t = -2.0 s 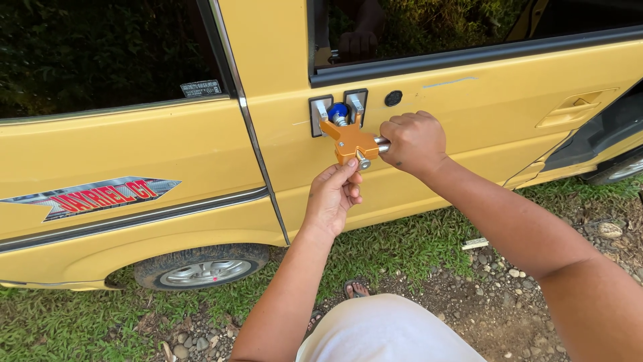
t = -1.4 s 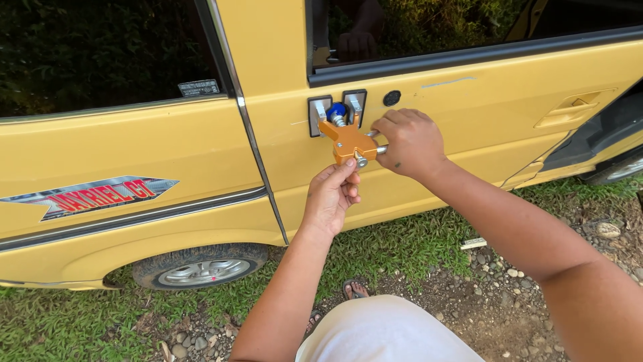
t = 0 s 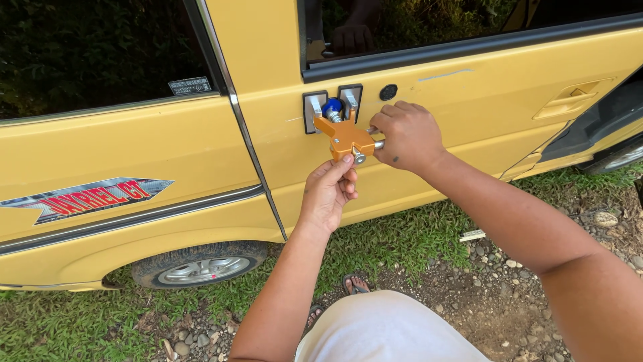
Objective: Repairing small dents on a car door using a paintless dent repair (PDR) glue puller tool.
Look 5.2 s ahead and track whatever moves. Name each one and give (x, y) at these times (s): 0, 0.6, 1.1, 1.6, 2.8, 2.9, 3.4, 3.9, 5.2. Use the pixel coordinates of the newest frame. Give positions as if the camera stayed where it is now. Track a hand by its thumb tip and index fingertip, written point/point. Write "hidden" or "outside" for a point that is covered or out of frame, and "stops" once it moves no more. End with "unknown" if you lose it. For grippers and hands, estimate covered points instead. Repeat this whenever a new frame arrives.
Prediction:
left hand: (347, 158)/(351, 166) (345, 157)/(349, 165) (346, 158)/(352, 166) (346, 158)/(349, 166) (346, 158)/(350, 166) (346, 158)/(350, 166) (346, 159)/(352, 167) (351, 161)/(369, 162) (357, 151)/(367, 163)
right hand: (378, 142)/(377, 130) (373, 130)/(385, 137) (376, 143)/(374, 127) (380, 138)/(388, 139) (381, 139)/(390, 139) (379, 137)/(390, 140) (378, 142)/(376, 128) (376, 133)/(384, 135) (380, 142)/(379, 127)

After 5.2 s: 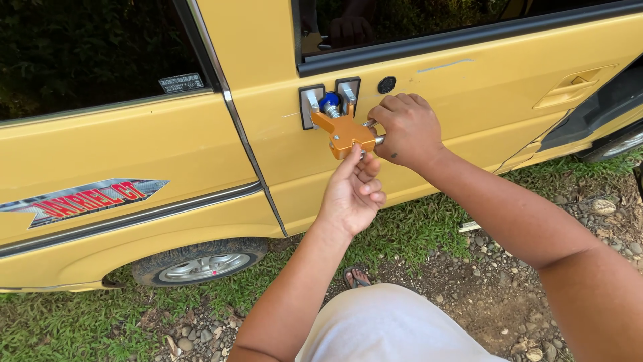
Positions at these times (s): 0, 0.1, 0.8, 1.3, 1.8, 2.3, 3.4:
right hand: (377, 135)/(375, 120) (377, 135)/(376, 120) (375, 136)/(375, 120) (375, 136)/(377, 121) (373, 136)/(376, 122) (377, 133)/(389, 133) (378, 136)/(389, 135)

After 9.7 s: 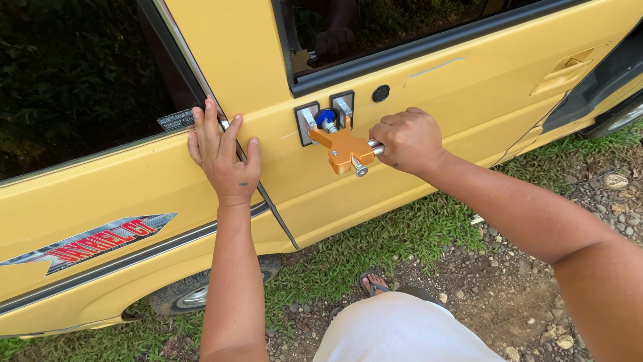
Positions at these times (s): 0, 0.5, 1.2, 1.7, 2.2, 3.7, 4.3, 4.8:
left hand: (253, 140)/(242, 119) (252, 140)/(242, 120) (253, 141)/(242, 120) (252, 140)/(241, 120) (251, 141)/(242, 120) (247, 142)/(240, 120) (247, 142)/(239, 120) (260, 149)/(251, 135)
right hand: (381, 146)/(378, 141) (379, 148)/(373, 134) (382, 144)/(379, 142) (375, 143)/(376, 137) (377, 153)/(370, 136) (371, 142)/(384, 141) (377, 141)/(376, 141) (374, 159)/(361, 131)

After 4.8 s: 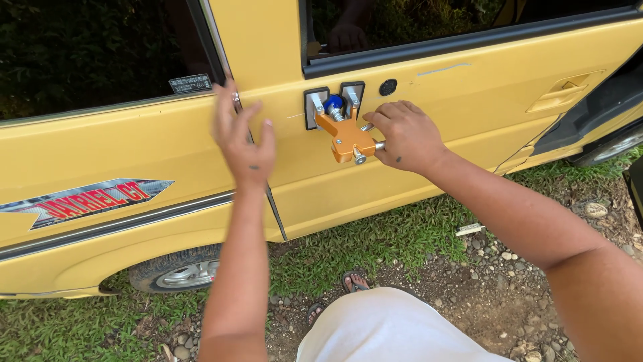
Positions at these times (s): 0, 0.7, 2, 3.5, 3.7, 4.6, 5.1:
orange dent puller with blue glue tab: (348, 136) (349, 134) (362, 213) (349, 273) (351, 276) (346, 287) (339, 299)
left hand: (269, 125)/(263, 109) (340, 123)/(347, 122) (361, 212)/(370, 200) (328, 271)/(330, 235) (333, 275)/(334, 227) (328, 294)/(319, 235) (323, 307)/(311, 246)
right hand: (378, 148)/(369, 120) (381, 140)/(385, 130) (390, 240)/(381, 204) (390, 243)/(374, 226) (377, 253)/(356, 224) (368, 269)/(352, 256) (334, 130)/(327, 120)

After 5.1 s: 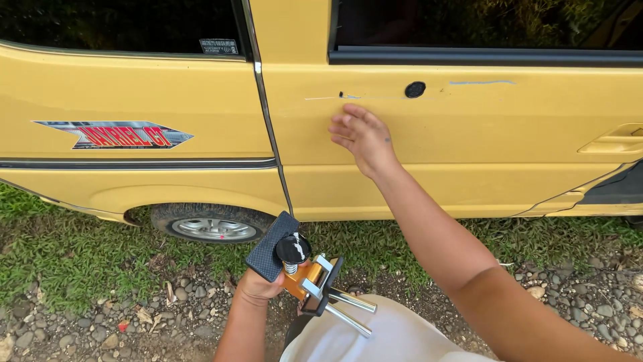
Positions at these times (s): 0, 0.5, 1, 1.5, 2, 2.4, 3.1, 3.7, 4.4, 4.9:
left hand: (283, 280)/(295, 224) (279, 280)/(290, 224) (280, 277)/(292, 222) (282, 278)/(294, 222) (285, 277)/(296, 223) (284, 280)/(297, 227) (286, 280)/(298, 225) (284, 277)/(297, 233) (282, 277)/(297, 235) (286, 275)/(300, 237)
right hand: (347, 119)/(344, 108) (344, 106)/(343, 102) (359, 121)/(363, 109) (351, 130)/(353, 103) (350, 129)/(356, 124) (357, 106)/(366, 113) (358, 114)/(365, 116) (365, 128)/(369, 130) (375, 119)/(373, 129) (376, 145)/(375, 154)

